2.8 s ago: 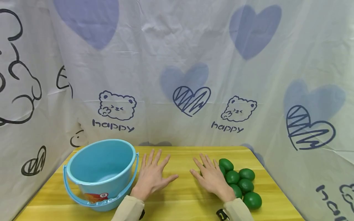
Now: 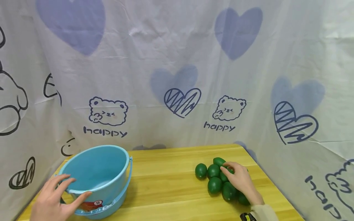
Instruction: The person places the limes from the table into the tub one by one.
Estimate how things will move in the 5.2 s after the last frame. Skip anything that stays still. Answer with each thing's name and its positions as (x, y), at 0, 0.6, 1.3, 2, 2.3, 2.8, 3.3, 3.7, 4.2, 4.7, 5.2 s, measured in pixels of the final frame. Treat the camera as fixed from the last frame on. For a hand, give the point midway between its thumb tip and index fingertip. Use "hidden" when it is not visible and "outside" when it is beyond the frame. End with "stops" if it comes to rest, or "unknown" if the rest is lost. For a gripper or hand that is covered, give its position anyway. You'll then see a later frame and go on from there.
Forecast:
green lime: (243, 198) (243, 198) (243, 198) (247, 196) (250, 189) (244, 176) (227, 165) (219, 163) (208, 160) (192, 163) (170, 162)
right hand: (217, 162) (232, 172) (239, 183) (240, 186) (242, 182) (234, 170) (218, 158) (213, 157) (200, 155) (184, 158) (163, 160)

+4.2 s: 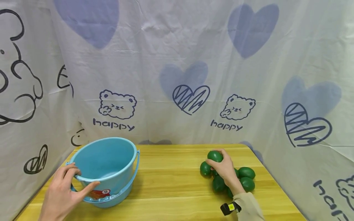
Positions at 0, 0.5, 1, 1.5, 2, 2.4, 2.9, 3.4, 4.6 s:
green lime: (215, 158) (199, 160) (177, 159) (158, 160) (142, 154) (134, 151) (131, 150) (109, 174) (109, 174)
right hand: (206, 153) (190, 155) (170, 155) (152, 157) (138, 151) (131, 148) (128, 148) (128, 148) (159, 151)

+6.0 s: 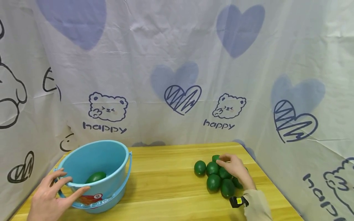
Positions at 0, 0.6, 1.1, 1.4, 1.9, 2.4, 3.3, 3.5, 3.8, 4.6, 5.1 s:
green lime: (237, 182) (237, 182) (239, 182) (240, 183) (249, 179) (243, 171) (213, 162) (206, 160) (198, 156) (174, 149) (164, 151)
right hand: (214, 157) (236, 168) (234, 176) (234, 177) (240, 170) (235, 163) (205, 155) (198, 153) (189, 149) (166, 144) (157, 147)

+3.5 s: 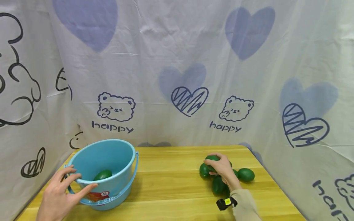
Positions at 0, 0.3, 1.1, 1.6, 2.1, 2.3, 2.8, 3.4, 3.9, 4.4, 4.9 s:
green lime: (212, 162) (204, 157) (180, 149) (170, 151) (156, 150) (151, 151) (135, 152) (126, 155) (94, 175) hidden hidden
right hand: (203, 155) (195, 151) (172, 145) (163, 147) (150, 149) (146, 150) (133, 151) (123, 153) (123, 154) (131, 152) (147, 153)

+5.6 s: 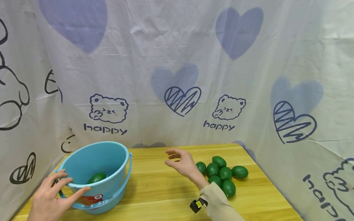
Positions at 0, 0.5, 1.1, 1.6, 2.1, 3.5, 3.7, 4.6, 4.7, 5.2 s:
green lime: (240, 172) (240, 172) (240, 172) (240, 172) (240, 172) (239, 173) (240, 173) (240, 165) (236, 164) (222, 160)
right hand: (164, 154) (186, 153) (205, 151) (223, 154) (234, 160) (233, 167) (234, 167) (231, 160) (227, 160) (213, 157)

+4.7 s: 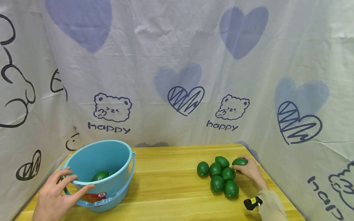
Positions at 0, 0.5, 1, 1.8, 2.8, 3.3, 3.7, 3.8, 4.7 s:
green lime: (240, 164) (226, 160) (214, 159) (189, 159) (160, 159) (146, 156) (134, 152) (132, 152) (116, 171)
right hand: (230, 160) (216, 157) (204, 156) (180, 157) (153, 158) (143, 155) (130, 151) (129, 150) (130, 154)

